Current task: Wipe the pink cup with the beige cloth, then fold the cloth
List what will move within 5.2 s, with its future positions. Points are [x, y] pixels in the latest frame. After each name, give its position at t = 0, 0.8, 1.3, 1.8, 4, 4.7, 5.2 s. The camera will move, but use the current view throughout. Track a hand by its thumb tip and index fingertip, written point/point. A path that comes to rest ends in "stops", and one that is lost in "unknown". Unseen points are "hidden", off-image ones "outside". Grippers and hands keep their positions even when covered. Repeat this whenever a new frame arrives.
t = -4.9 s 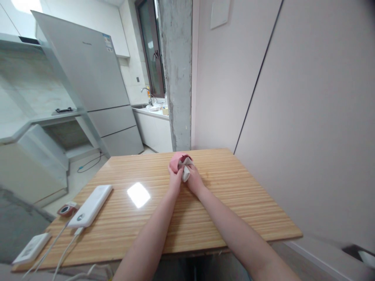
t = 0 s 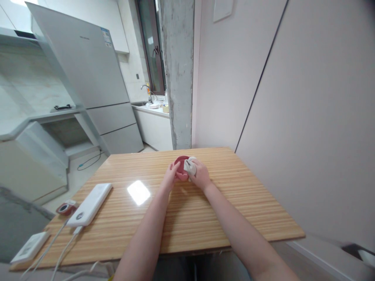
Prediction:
pink cup: [182, 167] [177, 160] [180, 165] [181, 163] hidden [185, 168] [186, 169]
beige cloth: [190, 166] [184, 166] [189, 164] [189, 164] [199, 159] stops
right hand: [187, 170]/[185, 164] [182, 172]/[181, 161] [186, 169]/[186, 160] [186, 170]/[185, 160] [194, 160]/[187, 161] stops

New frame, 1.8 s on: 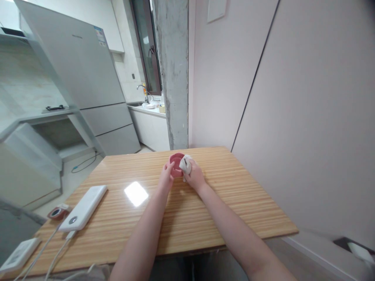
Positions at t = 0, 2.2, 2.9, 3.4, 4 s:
pink cup: [177, 164] hidden [182, 169] stops
beige cloth: [186, 165] [195, 159] [194, 160] stops
right hand: [183, 170]/[182, 161] [190, 161]/[183, 161] [193, 158]/[186, 163] [192, 159]/[185, 162] [190, 159]/[184, 163]

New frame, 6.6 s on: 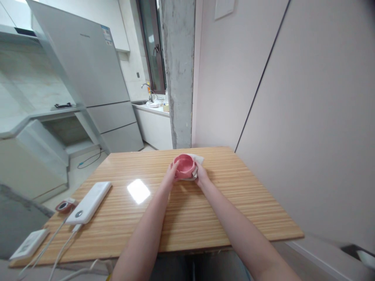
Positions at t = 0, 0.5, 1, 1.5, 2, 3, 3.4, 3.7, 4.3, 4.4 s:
pink cup: [184, 166] [181, 166] [178, 166] [175, 164] [179, 163] [228, 155] stops
beige cloth: [197, 165] [195, 171] [187, 176] [185, 176] [181, 188] [182, 179] [180, 178] [180, 178] [182, 169] [184, 171]
right hand: [193, 160]/[190, 160] [191, 160]/[189, 160] [187, 162]/[184, 163] [185, 164]/[182, 165] [178, 176]/[180, 162] [221, 159]/[228, 156] [205, 159]/[205, 156] [192, 173]/[195, 178] [204, 161]/[203, 156] [206, 160]/[207, 154]

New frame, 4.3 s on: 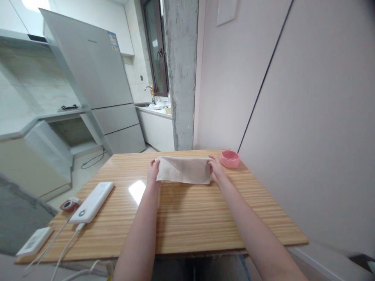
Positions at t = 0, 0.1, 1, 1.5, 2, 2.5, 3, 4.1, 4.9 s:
beige cloth: [184, 170] [186, 172] [187, 173] [187, 172] [186, 173] [184, 173] [185, 174] [215, 182] [244, 188]
left hand: [158, 160]/[158, 159] [158, 161]/[153, 159] [167, 170]/[166, 164] [168, 174]/[164, 167] [173, 171]/[169, 168] [163, 170]/[162, 169] [190, 181]/[194, 179] [187, 172]/[190, 171] [194, 177]/[194, 176]
right hand: [206, 163]/[205, 158] [208, 162]/[209, 156] [209, 169]/[206, 163] [208, 169]/[207, 163] [197, 171]/[201, 164] [202, 174]/[202, 167] [194, 177]/[195, 170] [201, 177]/[203, 169] [189, 168]/[185, 166]

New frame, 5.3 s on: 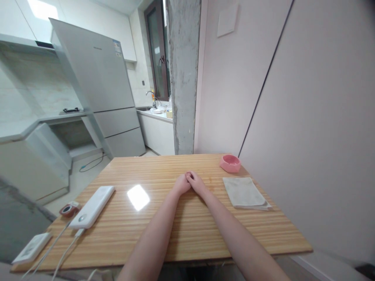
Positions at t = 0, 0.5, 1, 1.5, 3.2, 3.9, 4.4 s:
pink cup: [230, 164] [230, 164] [230, 162] [216, 159] [137, 172] stops
beige cloth: [245, 193] [245, 193] [245, 193] [245, 193] hidden [127, 203] [130, 201]
left hand: [191, 181]/[196, 179] [190, 183]/[196, 179] [190, 177]/[192, 180] [190, 175]/[192, 165] [187, 181]/[180, 165] [162, 193]/[161, 185] [193, 173]/[196, 174]
right hand: [186, 175]/[184, 175] [186, 175]/[184, 177] [224, 163]/[231, 158] [214, 167]/[217, 165] unknown

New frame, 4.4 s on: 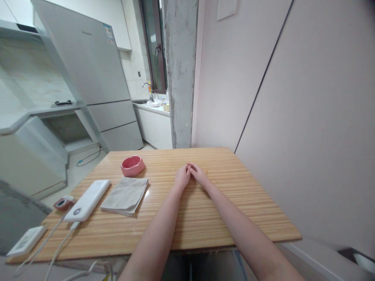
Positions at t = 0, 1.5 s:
left hand: [190, 168]/[193, 169] [173, 162]/[174, 162]

